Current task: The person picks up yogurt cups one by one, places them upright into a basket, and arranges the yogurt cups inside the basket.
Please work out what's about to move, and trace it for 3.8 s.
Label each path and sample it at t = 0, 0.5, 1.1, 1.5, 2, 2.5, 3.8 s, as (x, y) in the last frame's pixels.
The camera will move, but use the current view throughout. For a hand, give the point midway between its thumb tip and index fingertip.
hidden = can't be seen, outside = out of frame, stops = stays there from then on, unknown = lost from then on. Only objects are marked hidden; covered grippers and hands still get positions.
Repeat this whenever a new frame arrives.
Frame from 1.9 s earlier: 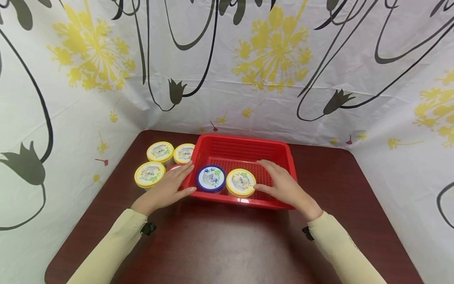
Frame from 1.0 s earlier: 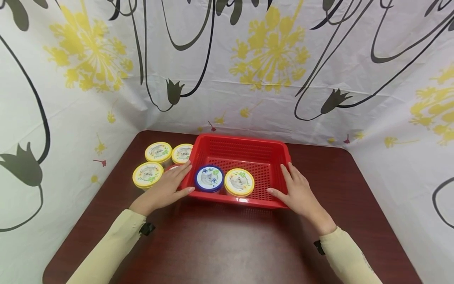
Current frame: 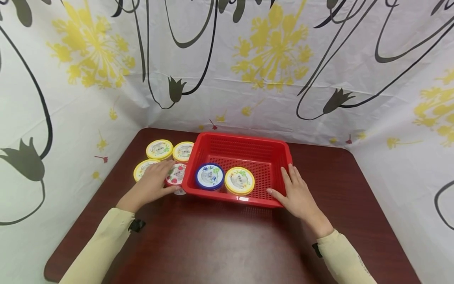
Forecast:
left hand: (180, 176) (181, 176) (181, 180) (185, 180) (182, 183) (178, 183) (169, 176)

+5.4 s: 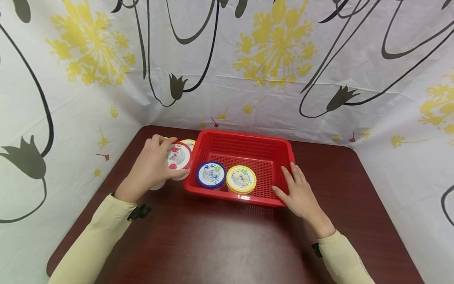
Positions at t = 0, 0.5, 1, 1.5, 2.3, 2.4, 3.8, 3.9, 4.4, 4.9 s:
red-lidded yogurt cup: (178, 159) (190, 159) (202, 159) (208, 160) (221, 160) (223, 160) (243, 162) (245, 162) (253, 164) (261, 164)
left hand: (185, 156) (197, 158) (210, 154) (217, 158) (230, 159) (231, 159) (250, 163) (251, 163) (260, 165) (269, 167)

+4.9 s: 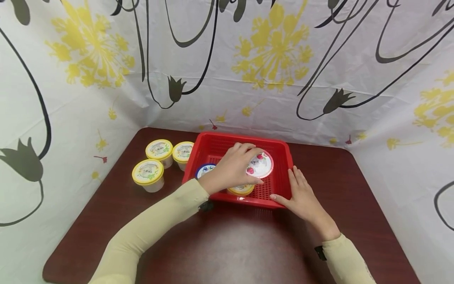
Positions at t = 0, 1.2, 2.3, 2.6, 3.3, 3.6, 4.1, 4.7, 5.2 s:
red-lidded yogurt cup: (260, 166) (280, 176) (278, 183) (276, 184) (274, 185) stops
left hand: (267, 168) (287, 178) (285, 185) (283, 185) (281, 184) (281, 183) (276, 173) (250, 151) (218, 146)

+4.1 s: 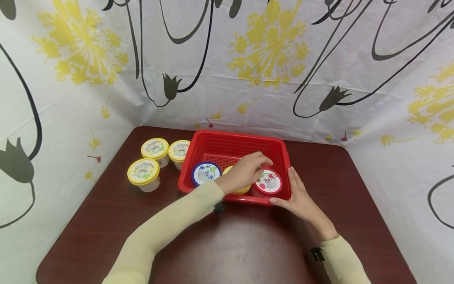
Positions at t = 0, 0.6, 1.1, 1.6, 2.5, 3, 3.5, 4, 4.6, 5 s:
yellow-lidded yogurt cup: (144, 174) (144, 174) (144, 174) (144, 174) (147, 173) (147, 173) (147, 174) (146, 169) (149, 163) (155, 148)
left hand: (273, 171) (247, 150) (214, 144) (163, 153) (155, 170) (156, 171) (155, 172) (153, 166) (155, 158) (162, 146)

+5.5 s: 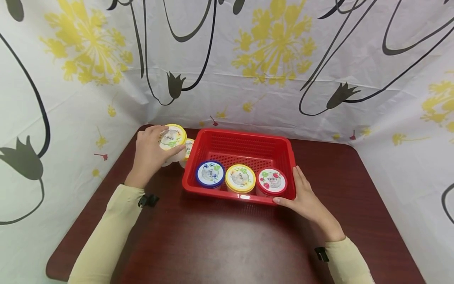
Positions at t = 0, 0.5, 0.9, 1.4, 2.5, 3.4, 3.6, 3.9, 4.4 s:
yellow-lidded yogurt cup: (173, 142) (187, 135) (197, 134) (207, 134) (216, 144) (217, 149) stops
left hand: (179, 138) (193, 133) (203, 131) (215, 132) (225, 140) (226, 147) stops

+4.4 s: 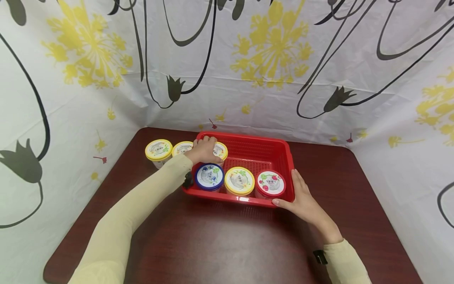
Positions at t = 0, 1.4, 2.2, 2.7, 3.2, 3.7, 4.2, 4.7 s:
yellow-lidded yogurt cup: (159, 152) (159, 152) (160, 153) (159, 153) (155, 149) (153, 140) (163, 138) (187, 135)
left hand: (224, 151) (168, 146) (166, 149) (165, 149) (160, 144) (160, 134) (169, 131) (192, 129)

